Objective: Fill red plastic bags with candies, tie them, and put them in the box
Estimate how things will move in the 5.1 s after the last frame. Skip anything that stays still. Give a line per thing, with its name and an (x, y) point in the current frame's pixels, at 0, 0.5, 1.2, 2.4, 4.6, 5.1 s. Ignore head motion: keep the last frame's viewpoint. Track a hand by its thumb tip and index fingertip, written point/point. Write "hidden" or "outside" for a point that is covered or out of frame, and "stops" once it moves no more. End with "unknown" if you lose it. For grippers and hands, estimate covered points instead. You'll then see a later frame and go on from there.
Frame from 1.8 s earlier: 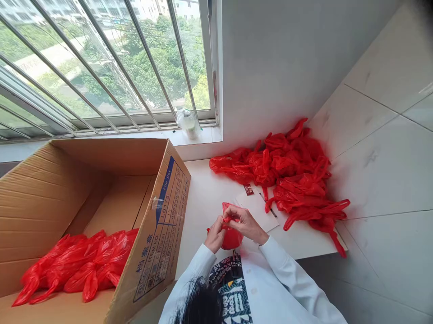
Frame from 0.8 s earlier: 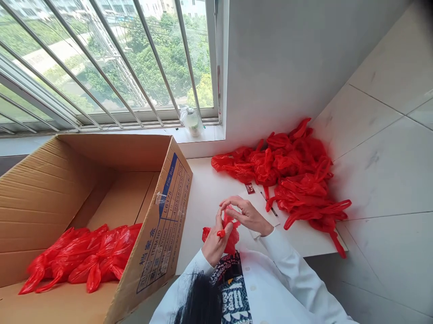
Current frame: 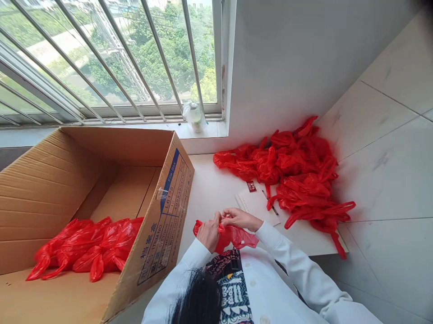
red plastic bag of candies: (229, 237) (226, 233) (226, 229) (219, 230) hidden hidden
left hand: (225, 221)/(223, 224) (222, 211)/(224, 215) (218, 223)/(225, 215) (215, 219)/(217, 214) unknown
right hand: (220, 223)/(223, 223) (223, 213)/(225, 215) (223, 204)/(214, 210) (224, 208)/(221, 212) (247, 226)/(242, 222) (302, 192)/(297, 190)

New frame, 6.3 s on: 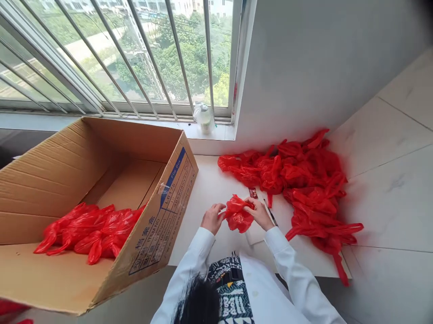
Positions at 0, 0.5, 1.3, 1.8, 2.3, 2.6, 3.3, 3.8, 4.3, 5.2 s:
red plastic bag of candies: (238, 214) (226, 216) (224, 216) (225, 216) (224, 215) (225, 214) (229, 210) (224, 210) (221, 213) (226, 223)
left hand: (224, 215)/(226, 210) (220, 218)/(225, 213) (213, 216)/(213, 214) (213, 219)/(219, 211) (214, 210)/(215, 211) (213, 214)/(213, 209) (210, 205)/(212, 204) (203, 218)/(211, 223) (192, 227)/(195, 233) (209, 234)/(215, 219)
right hand: (245, 207)/(242, 206) (231, 225)/(230, 220) (239, 218)/(239, 219) (242, 218)/(238, 212) (240, 216)/(240, 217) (240, 220)/(239, 215) (253, 211)/(252, 212) (227, 219)/(220, 221) (237, 221)/(244, 217) (236, 224)/(229, 220)

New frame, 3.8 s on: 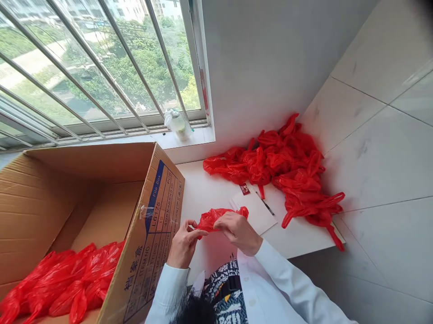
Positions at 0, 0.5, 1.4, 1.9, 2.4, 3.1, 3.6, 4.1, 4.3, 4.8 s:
red plastic bag of candies: (218, 219) (216, 222) (223, 231) (222, 235) (227, 232) (234, 234) (234, 236) (231, 231) (230, 232) (227, 233)
small red candy packet: (245, 189) (245, 189) (245, 189) (245, 189) (245, 189) (246, 192) (253, 205) (228, 234) hidden hidden
left hand: (197, 233)/(208, 236) (189, 247)/(192, 252) (207, 249)/(211, 230) (205, 254)/(200, 225) (210, 249)/(205, 220) (213, 246)/(208, 219) (216, 244)/(211, 217) (210, 252)/(205, 223) (210, 254)/(204, 225) (205, 247)/(201, 224)
right hand: (223, 227)/(216, 232) (235, 224)/(241, 218) (233, 229)/(226, 226) unknown

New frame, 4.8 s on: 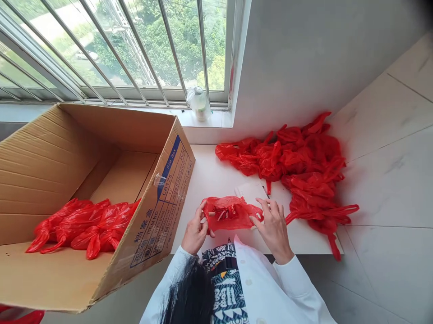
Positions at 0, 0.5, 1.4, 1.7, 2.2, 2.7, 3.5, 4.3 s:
red plastic bag of candies: (230, 213) (224, 210) (219, 222) (219, 220) (226, 222) (224, 221) (225, 212) (223, 200)
left hand: (208, 221)/(207, 201) (191, 218)/(189, 216) (192, 253)/(194, 222) (192, 234)/(192, 237) (213, 242)/(214, 226) unknown
right hand: (254, 215)/(256, 200) (256, 202)/(254, 203) (253, 219)/(257, 226) (256, 216)/(257, 222) (255, 214)/(252, 218) (223, 225)/(221, 222) (233, 213)/(228, 213) (228, 189)/(221, 188)

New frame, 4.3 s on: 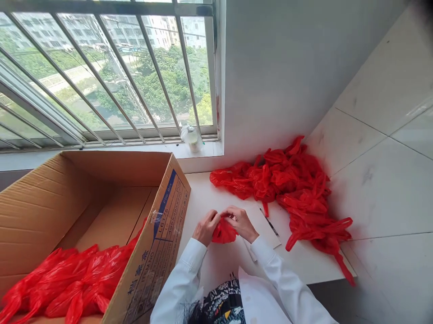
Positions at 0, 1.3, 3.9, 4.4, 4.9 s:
red plastic bag of candies: (224, 230) (228, 232) (138, 222) stops
red plastic bag of candies: hidden hidden (306, 195) (312, 191) (293, 191)
left hand: (217, 220)/(220, 223) (196, 278)/(197, 255) unknown
right hand: (227, 218)/(220, 218) (228, 231)/(219, 231) (265, 198)/(259, 197) (308, 194)/(310, 189) (298, 195)/(301, 190)

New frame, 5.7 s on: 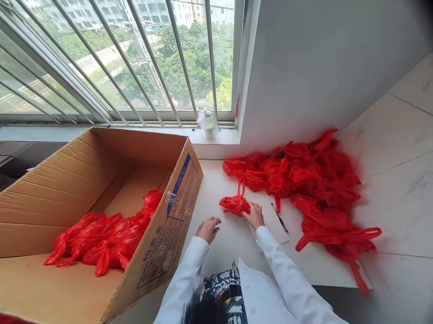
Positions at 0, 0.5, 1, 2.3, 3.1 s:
left hand: (216, 229)/(221, 224) (225, 203)/(230, 202) (213, 206)/(216, 204) (211, 196)/(214, 195) (202, 231)/(205, 232)
right hand: (245, 212)/(246, 204) (248, 207)/(243, 204) (254, 212)/(249, 207) (253, 197)/(252, 203) (264, 205)/(264, 204)

